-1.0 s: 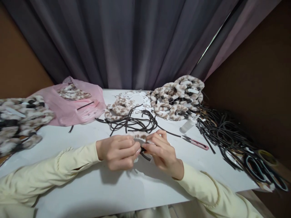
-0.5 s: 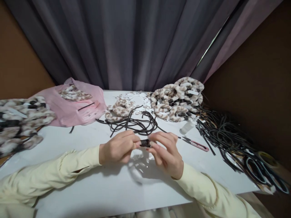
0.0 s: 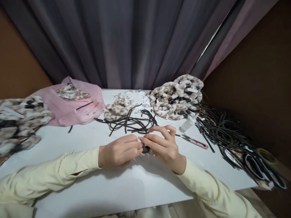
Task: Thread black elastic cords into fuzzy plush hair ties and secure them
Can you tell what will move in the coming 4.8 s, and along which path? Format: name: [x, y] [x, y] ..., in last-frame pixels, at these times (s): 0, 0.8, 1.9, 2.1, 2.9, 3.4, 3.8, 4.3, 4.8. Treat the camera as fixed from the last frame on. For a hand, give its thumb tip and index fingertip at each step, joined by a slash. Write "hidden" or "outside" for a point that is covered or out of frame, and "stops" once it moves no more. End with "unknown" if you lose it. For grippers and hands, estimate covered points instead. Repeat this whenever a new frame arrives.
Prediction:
fuzzy white and brown plush hair tie: [142, 152] [133, 155] [134, 153] [135, 152] [137, 152] [131, 143] [132, 146] [137, 128] [133, 129]
black elastic cord: [145, 149] [139, 131] [143, 135] [142, 135] [143, 141] [146, 134] [145, 140] [141, 135] [142, 135]
left hand: [139, 152]/[142, 158] [139, 132]/[134, 133] [142, 131]/[135, 141] [142, 131]/[137, 141] [140, 141]/[142, 146] [146, 130]/[141, 138] [148, 136]/[145, 142] [145, 141]/[144, 133] [144, 137]/[143, 132]
right hand: [151, 141]/[142, 140] [145, 141]/[140, 138] [146, 146]/[140, 145] [148, 143]/[141, 142] [143, 141]/[140, 138] [145, 139]/[149, 130] [144, 142]/[147, 130] [146, 143]/[142, 134] [146, 142]/[143, 133]

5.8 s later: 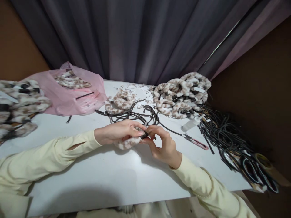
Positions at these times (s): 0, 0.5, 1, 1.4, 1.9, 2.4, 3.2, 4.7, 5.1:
fuzzy white and brown plush hair tie: [131, 140] [130, 141] [128, 144] [128, 144] [126, 143] [127, 139] [127, 140] [125, 139] [127, 137]
black elastic cord: [145, 135] [145, 136] [143, 137] [144, 140] [145, 140] [142, 139] [145, 141] [148, 133] [146, 128]
left hand: [147, 133]/[148, 132] [146, 133]/[148, 130] [143, 137]/[147, 133] [142, 136]/[145, 136] [139, 143]/[147, 137] [138, 141]/[146, 136] [140, 140]/[142, 138] [144, 136]/[140, 141] [142, 130]/[137, 133]
right hand: [146, 139]/[149, 132] [148, 139]/[147, 135] [143, 140]/[141, 134] [141, 148]/[140, 136] [144, 143]/[143, 141] [145, 140]/[145, 141] [150, 137]/[146, 135] [155, 129]/[152, 130] [143, 127]/[145, 135]

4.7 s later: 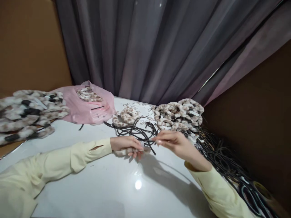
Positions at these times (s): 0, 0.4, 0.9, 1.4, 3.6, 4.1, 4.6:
fuzzy white and brown plush hair tie: [129, 151] [130, 149] [130, 149] [131, 149] [126, 140] [128, 139] [129, 140]
black elastic cord: [151, 145] [148, 142] [151, 146] [146, 143] [160, 149] [161, 149] [155, 147]
left hand: [145, 149]/[141, 154] [144, 144]/[139, 146] [144, 142]/[141, 145] [146, 143]/[141, 146] [143, 146]/[140, 150] [144, 147]/[140, 151] [145, 142]/[140, 144]
right hand: [157, 142]/[154, 143] [145, 141]/[146, 149] [146, 144]/[144, 143] [146, 144]/[143, 147] unknown

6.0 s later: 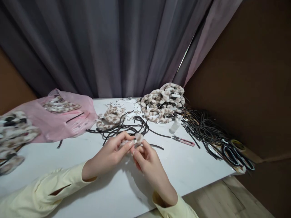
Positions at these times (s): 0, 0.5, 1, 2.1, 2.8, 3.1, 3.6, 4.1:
fuzzy white and brown plush hair tie: [131, 140] [131, 139] [123, 133] [135, 148] [136, 152] [134, 153] [135, 142] [137, 133]
black elastic cord: [152, 146] [135, 149] [136, 145] [137, 146] [136, 148] [135, 143] [135, 142] [134, 136]
left hand: [135, 141]/[133, 146] [134, 140]/[135, 141] [127, 145]/[131, 141] [131, 150]/[139, 147] [136, 153]/[137, 155] [132, 144]/[134, 148] [133, 143]/[139, 144] [132, 129]/[132, 135]
right hand: [131, 147]/[135, 151] [130, 148]/[128, 150] [142, 149]/[141, 161] [139, 134]/[139, 130] [139, 151]/[134, 150] [140, 149]/[133, 144] [139, 147]/[136, 140] [140, 141]/[136, 136]

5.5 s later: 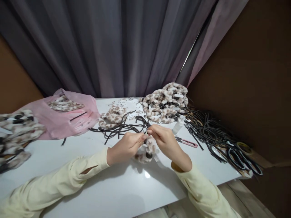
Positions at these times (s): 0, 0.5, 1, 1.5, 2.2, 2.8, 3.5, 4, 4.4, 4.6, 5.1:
fuzzy white and brown plush hair tie: [145, 151] [147, 148] [148, 150] [137, 138] [136, 142] [137, 151] [138, 156] [133, 143] [134, 143] [134, 145] [136, 153]
black elastic cord: [146, 137] [146, 144] [146, 148] [137, 134] [138, 134] [139, 141] [140, 140] [138, 131] [138, 137] [137, 134] [141, 136]
left hand: [146, 135]/[140, 146] [149, 149]/[138, 151] [146, 151]/[148, 151] [137, 123]/[138, 130] [139, 128]/[134, 134] [141, 132]/[135, 139] [144, 132]/[137, 143] [142, 120]/[131, 131] [140, 127]/[135, 134] [139, 129]/[135, 133] [141, 130]/[134, 141]
right hand: [151, 130]/[150, 137] [143, 137]/[147, 145] [141, 136]/[142, 144] [142, 136]/[138, 135] [137, 138]/[141, 148] [145, 131]/[145, 137] [147, 126]/[147, 128] [134, 140]/[132, 133] [137, 138]/[141, 148] [138, 140]/[141, 149] [145, 129]/[146, 136]

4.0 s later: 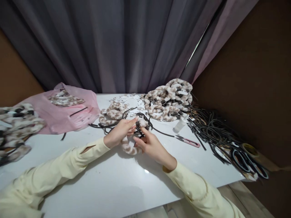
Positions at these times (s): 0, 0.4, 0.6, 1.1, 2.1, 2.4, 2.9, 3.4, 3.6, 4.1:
fuzzy white and brown plush hair tie: [133, 140] [134, 141] [133, 142] [135, 151] [135, 149] [134, 150] [136, 147] [139, 142] [136, 140] [135, 139]
black elastic cord: [138, 129] [138, 134] [137, 131] [141, 134] [140, 130] [141, 133] [141, 132] [141, 132] [140, 133] [141, 131]
left hand: [142, 117]/[130, 129] [140, 124]/[135, 132] [140, 127]/[135, 130] [141, 128]/[133, 139] [144, 122]/[135, 135] [144, 126]/[134, 136] [143, 135]/[135, 139] [141, 134]/[135, 138] [137, 122]/[132, 131] [144, 125]/[137, 137]
right hand: [134, 137]/[132, 130] [136, 135]/[140, 146] [138, 138]/[141, 147] [145, 127]/[146, 134] [145, 129]/[145, 121] [141, 133]/[142, 133] [139, 137]/[140, 134] [145, 133]/[144, 134] [145, 138]/[141, 132] [138, 135]/[132, 139]

